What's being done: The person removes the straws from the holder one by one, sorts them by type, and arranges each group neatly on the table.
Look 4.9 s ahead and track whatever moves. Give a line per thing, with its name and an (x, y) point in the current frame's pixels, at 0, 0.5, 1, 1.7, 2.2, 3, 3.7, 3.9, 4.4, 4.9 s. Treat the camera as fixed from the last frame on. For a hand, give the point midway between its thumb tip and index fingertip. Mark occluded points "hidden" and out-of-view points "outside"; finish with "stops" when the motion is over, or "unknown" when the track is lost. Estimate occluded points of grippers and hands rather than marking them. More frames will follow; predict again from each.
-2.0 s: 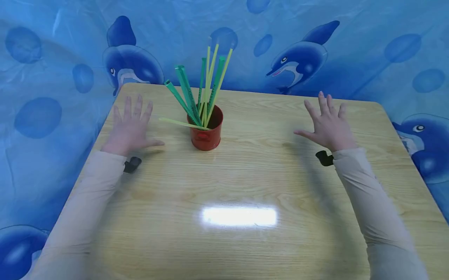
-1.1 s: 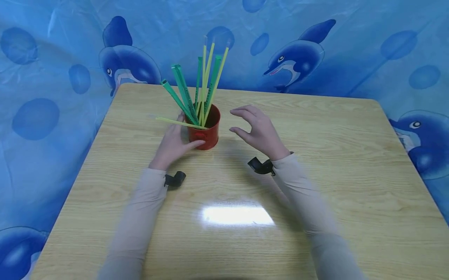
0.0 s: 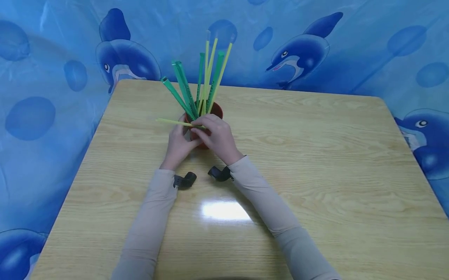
yellow wrapped straw: (189, 124) (194, 121) (212, 101) (253, 87) (267, 85) (247, 104) (228, 131) (227, 136) (223, 144) (224, 147)
right hand: (195, 127) (199, 123) (213, 111) (244, 97) (255, 97) (248, 110) (232, 126) (230, 129) (228, 137) (227, 139)

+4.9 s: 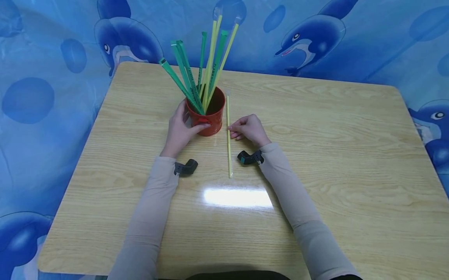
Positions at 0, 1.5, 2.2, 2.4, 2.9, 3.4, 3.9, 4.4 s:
right hand: (232, 128) (234, 130) (237, 127) (237, 124) (237, 114) (235, 98) (230, 88) (225, 78)

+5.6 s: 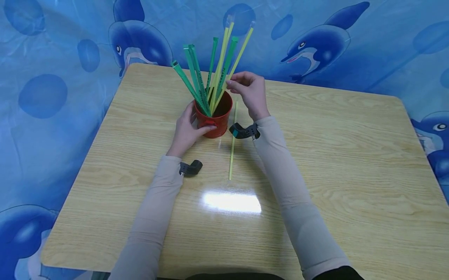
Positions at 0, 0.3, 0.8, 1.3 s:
yellow wrapped straw: (232, 73) (237, 72) (245, 65) (257, 59)
right hand: (232, 79) (238, 76) (246, 69) (258, 63)

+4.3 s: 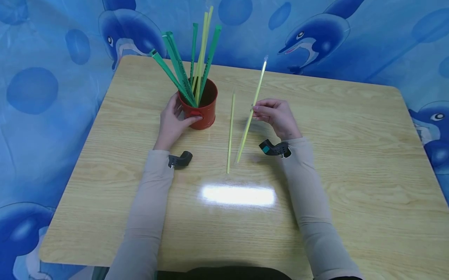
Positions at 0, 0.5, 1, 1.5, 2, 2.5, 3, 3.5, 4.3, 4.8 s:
yellow wrapped straw: (253, 111) (244, 119) (240, 125) (236, 129) (235, 133) (233, 134) stops
right hand: (258, 106) (250, 113) (246, 119) (241, 123) (239, 125) (239, 126) (241, 125) (241, 115) (212, 74) (203, 70)

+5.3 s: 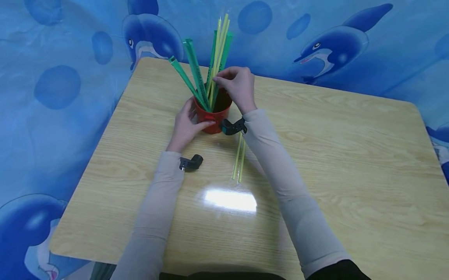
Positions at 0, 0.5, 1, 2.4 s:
yellow wrapped straw: (219, 65) (219, 64) (223, 64) (243, 56)
right hand: (219, 76) (220, 76) (225, 77) (245, 61)

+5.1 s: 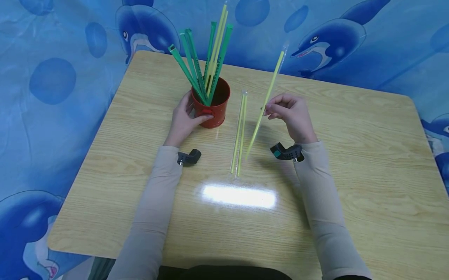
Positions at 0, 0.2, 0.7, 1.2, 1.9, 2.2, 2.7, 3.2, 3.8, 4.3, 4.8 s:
yellow wrapped straw: (265, 105) (261, 112) (254, 127) (250, 130) (248, 133) (248, 134) stops
right hand: (271, 104) (267, 112) (261, 120) (257, 125) (255, 126) (254, 127) (254, 129) (254, 129) (255, 116) (248, 92) (231, 68)

